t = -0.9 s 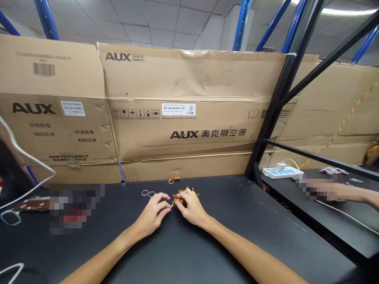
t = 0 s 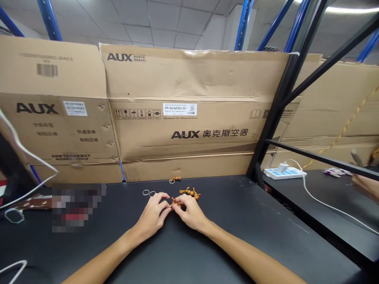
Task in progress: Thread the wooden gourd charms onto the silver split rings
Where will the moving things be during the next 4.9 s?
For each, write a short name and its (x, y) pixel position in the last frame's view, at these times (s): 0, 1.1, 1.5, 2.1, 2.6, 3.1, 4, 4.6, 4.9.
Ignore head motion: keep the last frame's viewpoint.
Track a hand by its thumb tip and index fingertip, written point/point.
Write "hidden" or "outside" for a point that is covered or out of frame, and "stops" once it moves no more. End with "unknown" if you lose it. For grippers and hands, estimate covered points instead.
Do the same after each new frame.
silver split ring: (171, 204) (164, 196) (162, 194) stops
wooden gourd charm: (177, 178) (178, 186) (175, 206) (174, 206) (173, 207) (174, 206) (172, 206) (176, 205) (174, 208)
silver split ring: (172, 181) (172, 199) (172, 208) (171, 206) (171, 207) stops
left hand: (168, 207)/(170, 210) (175, 200)/(180, 199) (170, 214)/(176, 212) (170, 208)/(173, 212) (170, 205)/(171, 211) (172, 207)/(173, 213) (172, 210)/(173, 215) (170, 210)/(174, 214) (171, 211)/(171, 217)
right hand: (174, 204)/(173, 204) (185, 196)/(181, 191) (178, 204)/(177, 207) (177, 204)/(176, 209) (177, 205)/(177, 209) (175, 204)/(176, 210) (174, 206)/(175, 212) (177, 203)/(179, 208) (175, 206)/(177, 211)

